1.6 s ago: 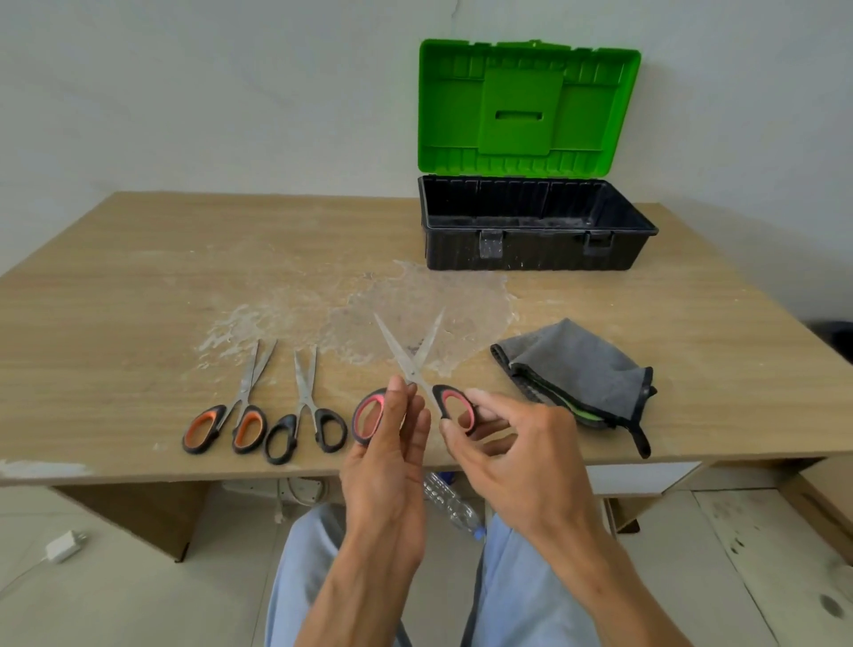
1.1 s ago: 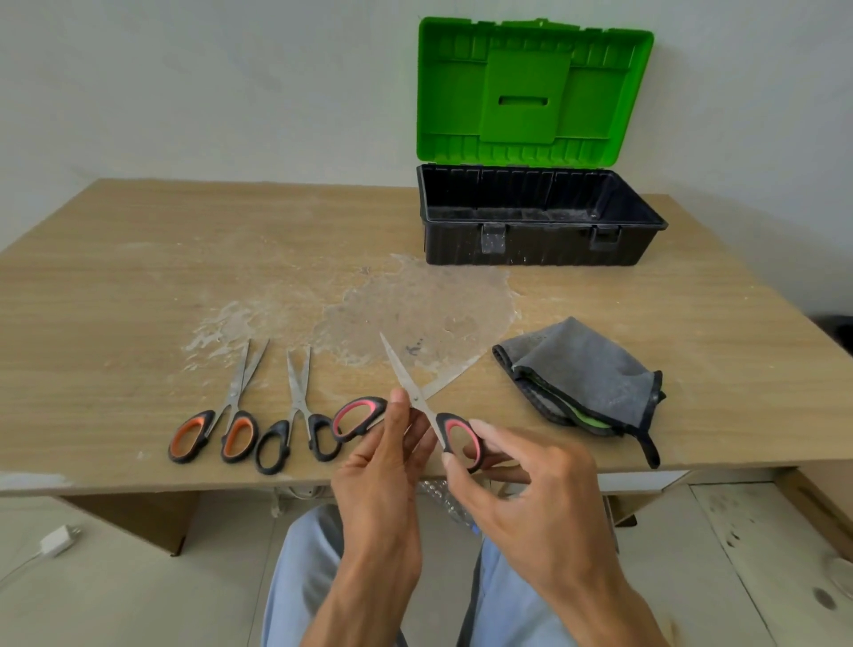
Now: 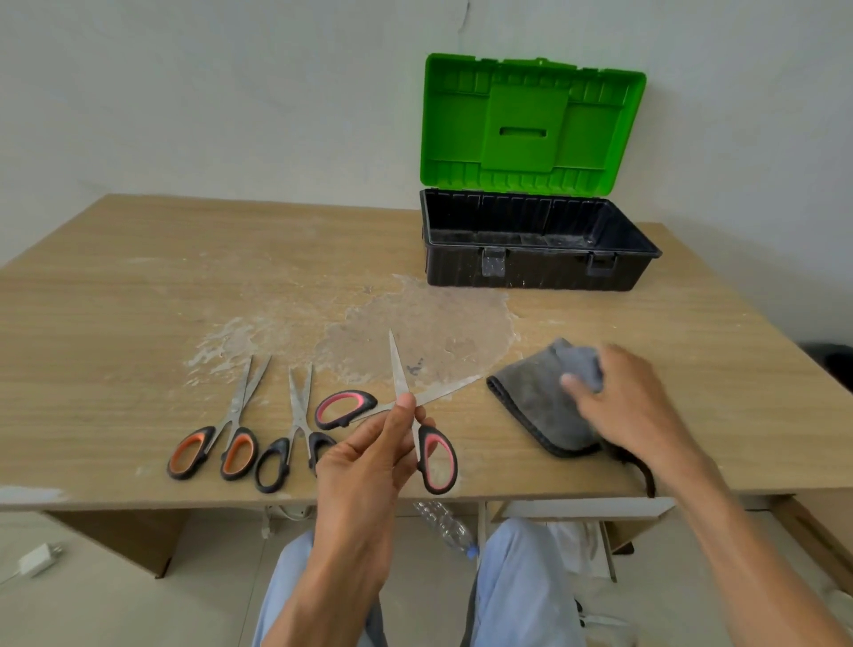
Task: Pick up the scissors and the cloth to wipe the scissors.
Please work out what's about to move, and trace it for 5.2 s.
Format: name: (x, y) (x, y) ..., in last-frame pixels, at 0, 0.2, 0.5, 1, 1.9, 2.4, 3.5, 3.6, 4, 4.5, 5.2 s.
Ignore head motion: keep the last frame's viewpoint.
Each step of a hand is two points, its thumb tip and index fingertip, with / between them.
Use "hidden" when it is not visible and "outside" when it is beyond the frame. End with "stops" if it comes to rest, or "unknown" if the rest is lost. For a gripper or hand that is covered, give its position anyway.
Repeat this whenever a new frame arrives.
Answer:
pink and black handled scissors: (407, 403) (417, 400) (458, 409) (449, 425) (469, 459) (478, 470) (463, 469) (473, 466) (496, 471) (470, 458) (474, 455)
grey cloth with black trim: (557, 396) (572, 380) (584, 384) (503, 496) (549, 547) (555, 558) (563, 562) (548, 545) (570, 545) (573, 541) (574, 532)
left hand: (411, 401)/(429, 408) (419, 398)/(438, 416) (471, 412)/(481, 427) (464, 444)/(479, 444) (483, 472)/(498, 481) (489, 480)/(498, 492) (474, 479)/(483, 496) (489, 482)/(490, 498) (508, 489)/(516, 496) (486, 462)/(487, 477) (492, 463)/(500, 481)
right hand: (555, 377)/(580, 355) (599, 315)/(611, 329) (590, 329)/(582, 364) (494, 457)/(476, 406) (521, 453)/(499, 475) (519, 474)/(507, 488) (540, 476)/(548, 524) (519, 482)/(523, 521) (537, 488)/(553, 536) (558, 476)/(595, 542) (562, 462)/(616, 535)

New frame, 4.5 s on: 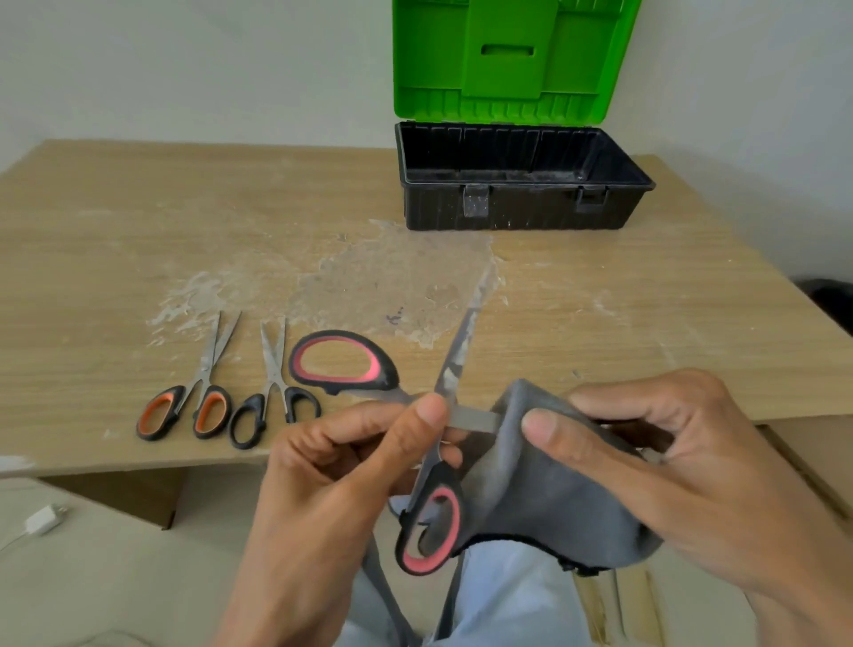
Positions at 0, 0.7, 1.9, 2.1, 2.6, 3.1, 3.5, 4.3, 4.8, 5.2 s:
pink and black handled scissors: (439, 407) (442, 403) (421, 400) (443, 404) (431, 407) (448, 412) (429, 405) (401, 399) (402, 399) (438, 403)
grey cloth with black trim: (549, 487) (551, 478) (565, 496) (548, 484) (552, 484) (543, 506) (539, 495) (528, 494) (536, 510) (525, 503)
left hand: (454, 410)/(459, 426) (461, 411)/(472, 430) (432, 411)/(457, 428) (449, 416)/(470, 434) (478, 439)/(463, 436) (459, 416)/(474, 436) (442, 409)/(453, 435) (407, 406)/(425, 429) (409, 405)/(427, 427) (453, 406)/(465, 438)
right hand: (534, 421)/(574, 486) (539, 407)/(596, 478) (576, 419)/(563, 452) (544, 424)/(514, 435) (560, 433)/(540, 428) (532, 426)/(517, 446) (534, 426)/(527, 450) (517, 418)/(548, 469) (524, 433)/(575, 490) (496, 422)/(553, 476)

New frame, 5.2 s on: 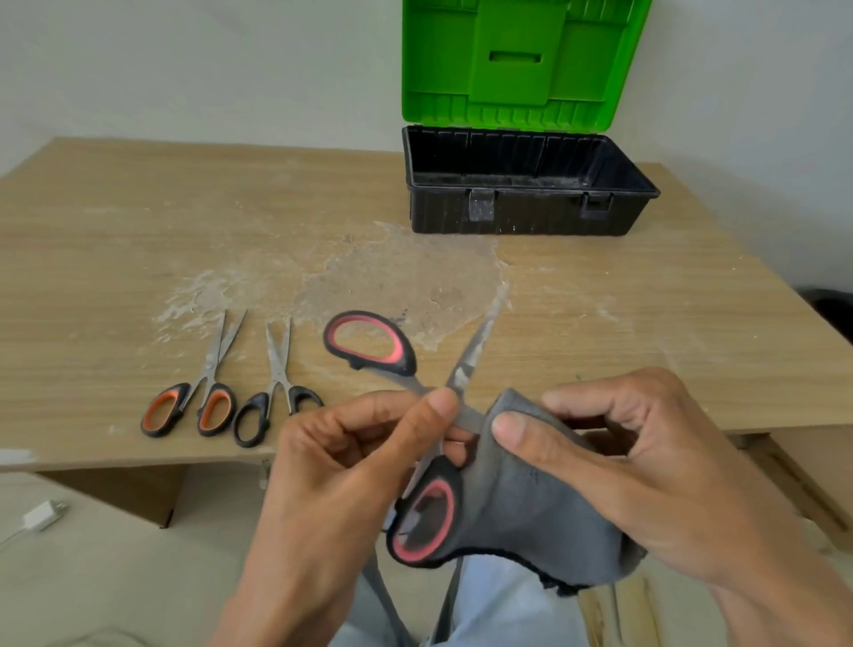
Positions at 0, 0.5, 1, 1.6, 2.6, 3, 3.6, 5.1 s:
pink and black handled scissors: (446, 403) (438, 406) (422, 398) (387, 391) (457, 443) (470, 440) (469, 443) (435, 437)
grey cloth with black trim: (530, 504) (531, 493) (526, 495) (559, 476) (574, 451) (547, 500) (555, 495) (581, 487)
left hand: (462, 406)/(473, 438) (451, 406)/(465, 436) (430, 392)/(443, 427) (396, 391)/(412, 427) (479, 453)/(484, 489) (489, 446)/(517, 457) (497, 465)/(487, 454) (459, 475)/(459, 461)
right hand: (504, 423)/(558, 478) (519, 417)/(561, 475) (502, 430)/(508, 462) (589, 400)/(545, 396) (577, 402)/(539, 393) (510, 429)/(512, 453) (526, 427)/(514, 446) (557, 413)/(535, 423)

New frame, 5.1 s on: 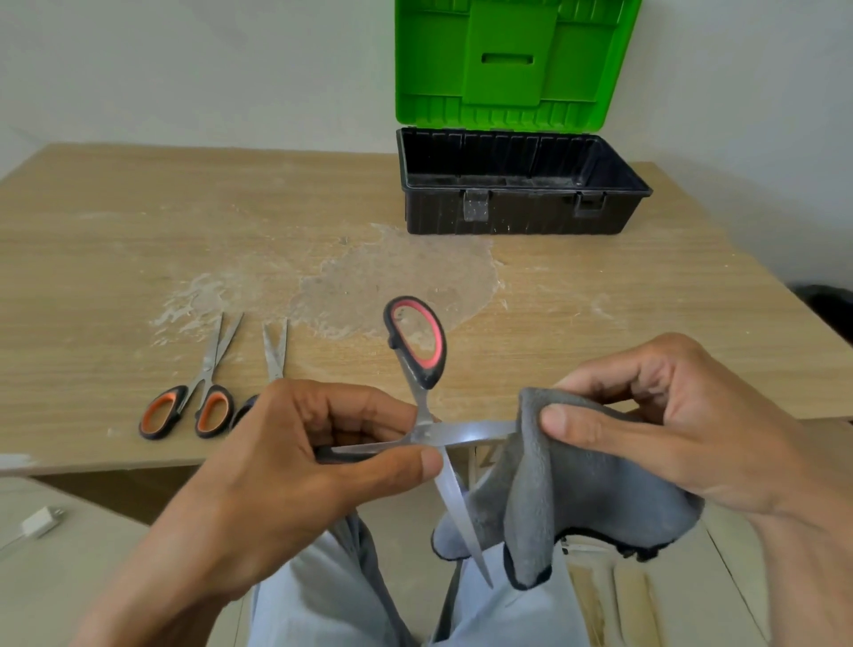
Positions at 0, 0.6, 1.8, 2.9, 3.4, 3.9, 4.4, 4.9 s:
pink and black handled scissors: (428, 434) (420, 417) (425, 431) (425, 417) (414, 424) (439, 439) (455, 444) (444, 444)
grey cloth with black trim: (573, 480) (588, 481) (587, 497) (585, 485) (610, 491) (602, 493) (595, 495) (562, 491)
left hand: (452, 470)/(452, 457) (430, 418)/(445, 436) (439, 427)/(439, 457) (433, 406)/(443, 418) (438, 421)/(430, 425) (473, 446)/(462, 446) (485, 443)/(482, 464) (467, 436)/(470, 455)
right hand: (548, 409)/(527, 419) (620, 386)/(566, 393) (561, 409)/(536, 430) (565, 395)/(552, 425) (623, 385)/(578, 414) (614, 411)/(564, 412) (577, 425)/(536, 428) (544, 424)/(490, 418)

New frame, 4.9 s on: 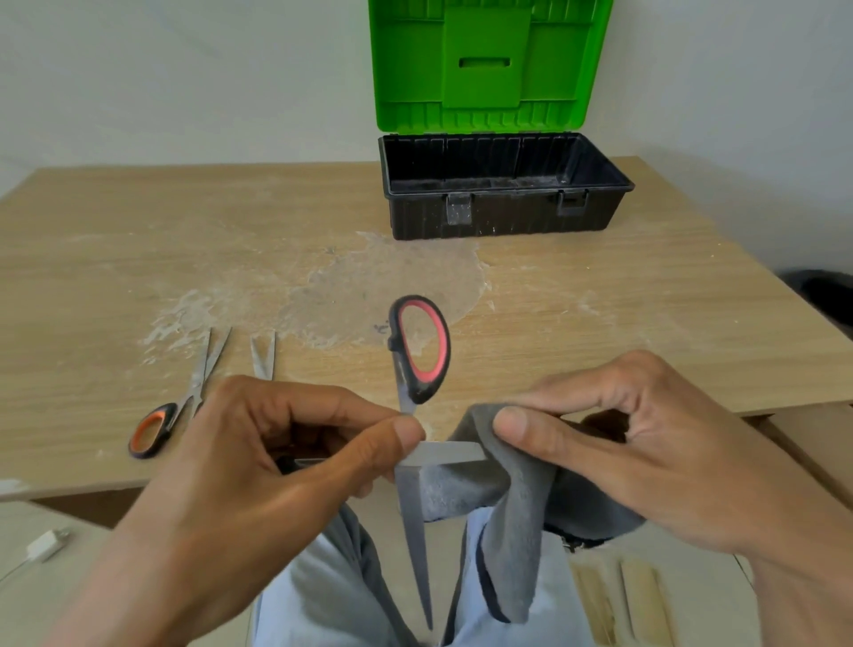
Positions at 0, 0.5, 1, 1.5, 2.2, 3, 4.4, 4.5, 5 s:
pink and black handled scissors: (408, 451) (378, 439) (390, 439) (377, 448) (293, 326) (342, 325) (380, 356) (376, 360) (427, 349)
grey cloth with black trim: (533, 491) (524, 486) (507, 487) (551, 522) (538, 470) (511, 453) (493, 461) (488, 459) (512, 436)
left hand: (431, 442)/(435, 460) (402, 432)/(400, 436) (413, 431)/(416, 455) (391, 443)/(398, 455) (279, 292)/(304, 316) (328, 301)/(351, 306) (364, 343)/(383, 336) (365, 346)/(384, 342) (173, 277)/(345, 333)
right hand: (512, 425)/(464, 421) (540, 433)/(500, 416) (486, 443)/(446, 423) (522, 422)/(507, 461) (545, 394)/(512, 420) (503, 383)/(462, 377) (483, 382)/(471, 406) (481, 388)/(464, 411) (511, 381)/(506, 400)

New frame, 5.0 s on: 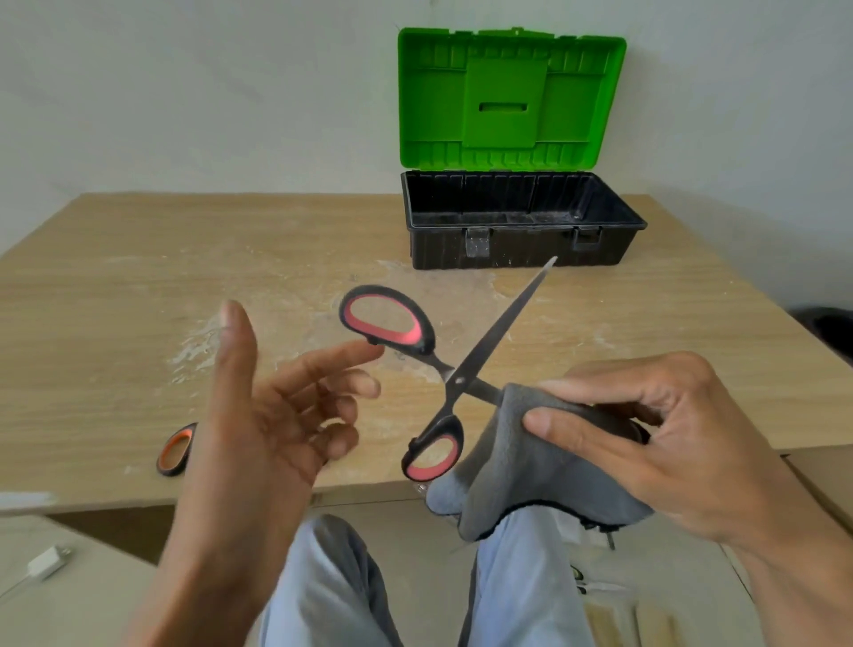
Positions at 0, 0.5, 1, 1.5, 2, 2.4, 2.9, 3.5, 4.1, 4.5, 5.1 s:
pink and black handled scissors: (458, 380) (431, 422) (434, 455) (442, 475) (450, 467) (451, 481) (409, 492) (404, 461) (452, 462) (451, 434) (372, 320)
grey cloth with black trim: (540, 467) (522, 468) (528, 479) (551, 527) (529, 525) (529, 549) (546, 558) (567, 501) (558, 529) (557, 495) (546, 473)
left hand: (236, 308)/(382, 362) (417, 385)/(444, 505) (447, 467)/(438, 484) (460, 482)/(466, 473) (466, 471)/(469, 458) (467, 487)/(474, 480) (416, 503)/(420, 507) (409, 476)/(414, 474) (461, 462)/(468, 467) (457, 431)/(464, 438) (366, 318)/(381, 316)
right hand: (541, 414)/(533, 432) (513, 424)/(504, 401) (504, 440)/(492, 405) (525, 463)/(500, 442) (493, 460)/(482, 472) (493, 474)/(480, 484) (515, 473)/(501, 485) (560, 442)/(520, 429) (527, 447)/(512, 460) (534, 419)/(514, 428) (566, 392)/(524, 383)

